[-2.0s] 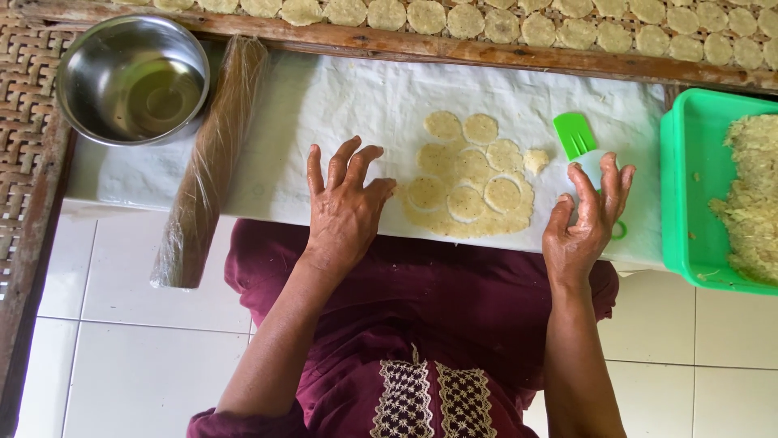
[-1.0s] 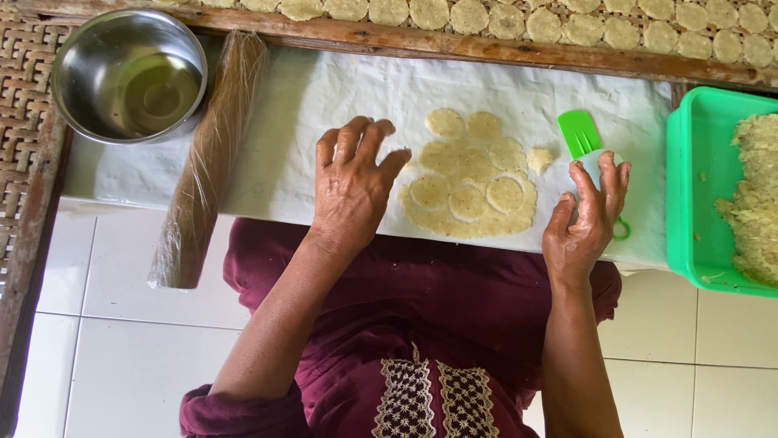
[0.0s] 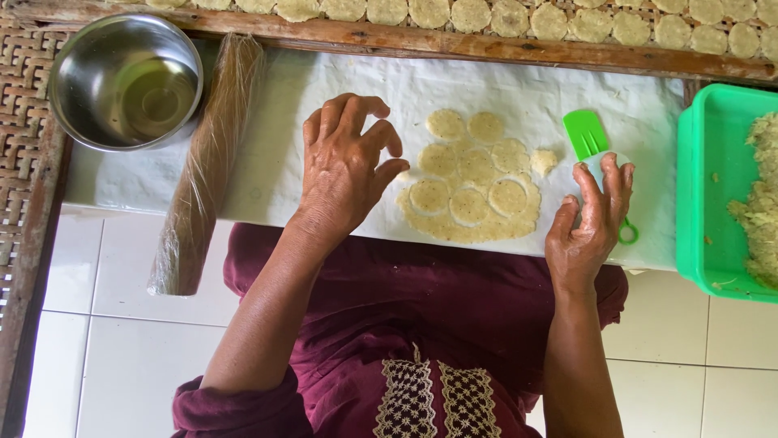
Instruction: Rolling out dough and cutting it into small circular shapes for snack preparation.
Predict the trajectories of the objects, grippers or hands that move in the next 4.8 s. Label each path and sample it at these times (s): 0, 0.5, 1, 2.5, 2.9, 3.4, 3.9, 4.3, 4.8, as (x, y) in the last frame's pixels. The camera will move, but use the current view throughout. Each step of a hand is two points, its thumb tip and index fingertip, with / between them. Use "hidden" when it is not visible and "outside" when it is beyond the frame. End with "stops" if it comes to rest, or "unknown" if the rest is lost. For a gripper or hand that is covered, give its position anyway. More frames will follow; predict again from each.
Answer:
excess dough trimmings: (479, 230) (479, 230) (479, 230) (479, 230) (479, 230) (418, 213) (423, 228) (457, 230) (456, 226)
left hand: (401, 168)/(396, 152) (256, 127)/(281, 70) (170, 91)/(148, 90) (456, 182)/(455, 168) (304, 171)/(303, 127) (316, 174)/(316, 139) (323, 190)/(339, 161) (385, 240)/(400, 212) (407, 257)/(438, 227)
right hand: (572, 203)/(577, 171) (574, 208)/(578, 180) (576, 209)/(587, 182) (486, 155)/(496, 146) (466, 148)/(418, 121) (430, 186)/(398, 176) (428, 242)/(424, 238) (467, 244)/(464, 234) (447, 236)/(455, 222)

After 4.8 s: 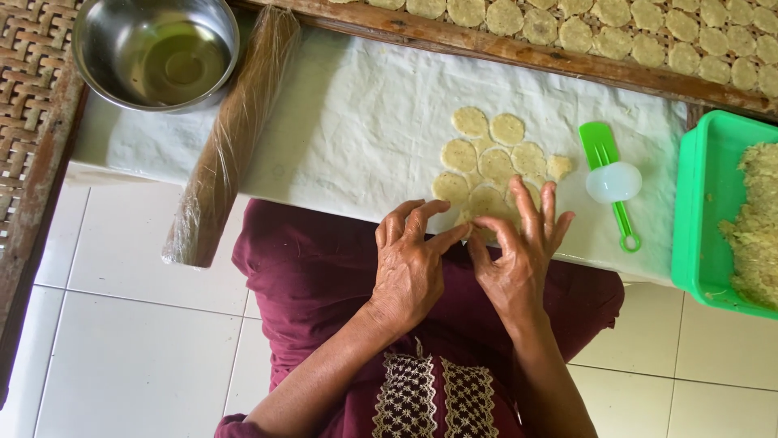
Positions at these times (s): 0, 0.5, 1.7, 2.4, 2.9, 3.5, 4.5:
excess dough trimmings: (474, 227) (478, 228) (513, 232) (544, 243) (556, 235) (554, 223) (548, 226)
left hand: (431, 253)/(466, 226) (436, 244)/(457, 212) (475, 284)/(518, 241) (473, 271)/(510, 238) (496, 265)/(519, 223) (494, 273)/(520, 233) (454, 262)/(485, 232)
right hand: (467, 236)/(477, 223) (484, 239)/(489, 232) (508, 262)/(518, 241) (564, 254)/(577, 250) (568, 251)/(583, 229) (594, 225)/(579, 212) (601, 224)/(583, 212)

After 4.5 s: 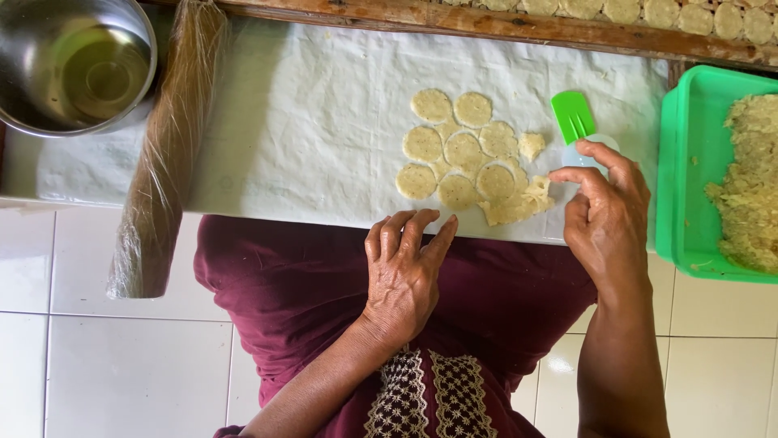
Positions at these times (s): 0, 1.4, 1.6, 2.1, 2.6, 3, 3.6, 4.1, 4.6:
excess dough trimmings: (520, 203) (514, 203) (520, 201) (542, 199) hidden hidden hidden hidden hidden
left hand: (422, 253)/(451, 219) (402, 245)/(427, 201) (402, 245)/(427, 200) (341, 183)/(372, 136) (315, 168)/(341, 108) (318, 166)/(347, 112) (325, 159)/(347, 115) stops
right hand: (575, 197)/(556, 186) (513, 222)/(488, 209) (512, 224)/(495, 213) (575, 202)/(579, 197) (520, 151)/(487, 139) (508, 143)/(468, 127) (487, 139)/(451, 131) (511, 173)/(463, 159) (518, 178)/(474, 163)

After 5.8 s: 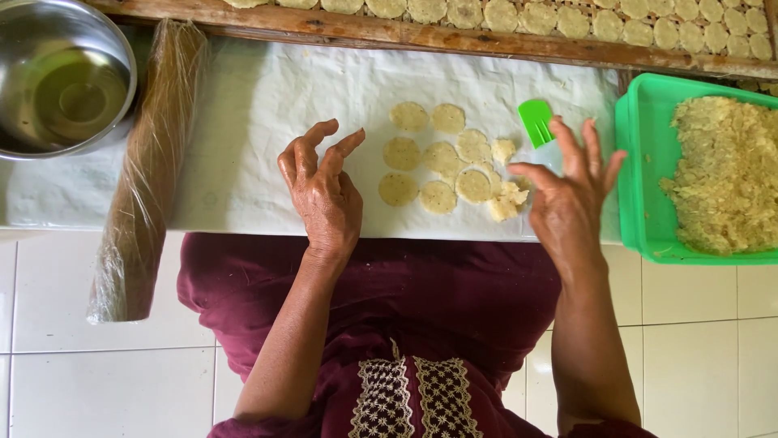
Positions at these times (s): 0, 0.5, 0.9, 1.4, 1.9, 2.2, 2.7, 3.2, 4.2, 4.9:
small dough lump: (503, 150) (503, 150) (503, 150) (503, 150) (503, 150) (503, 150) (503, 150) (507, 153) (524, 149) (527, 146)
right hand: (551, 188)/(514, 173) (549, 181)/(523, 176) (541, 166)/(544, 161) (519, 167)/(527, 164) (499, 173)/(489, 169) (554, 157)/(558, 153) (526, 179)/(561, 161) (547, 164)/(523, 160) (560, 147)/(544, 140) (544, 171)/(504, 157)

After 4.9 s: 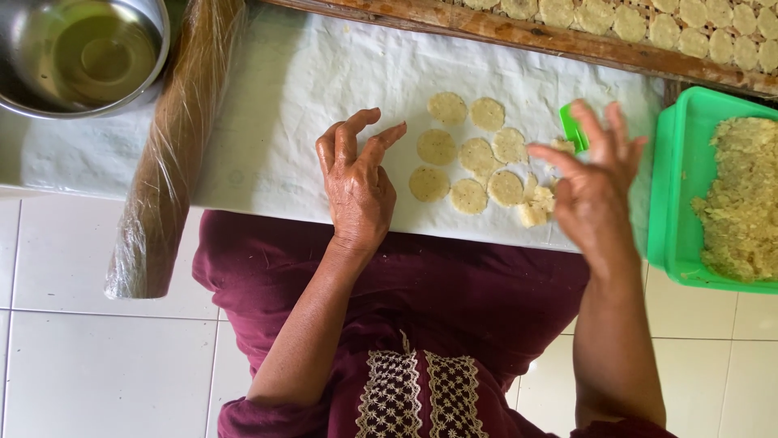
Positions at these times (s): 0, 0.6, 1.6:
right hand: (577, 174)/(537, 155) (537, 195)/(503, 179) (533, 198)/(509, 189)

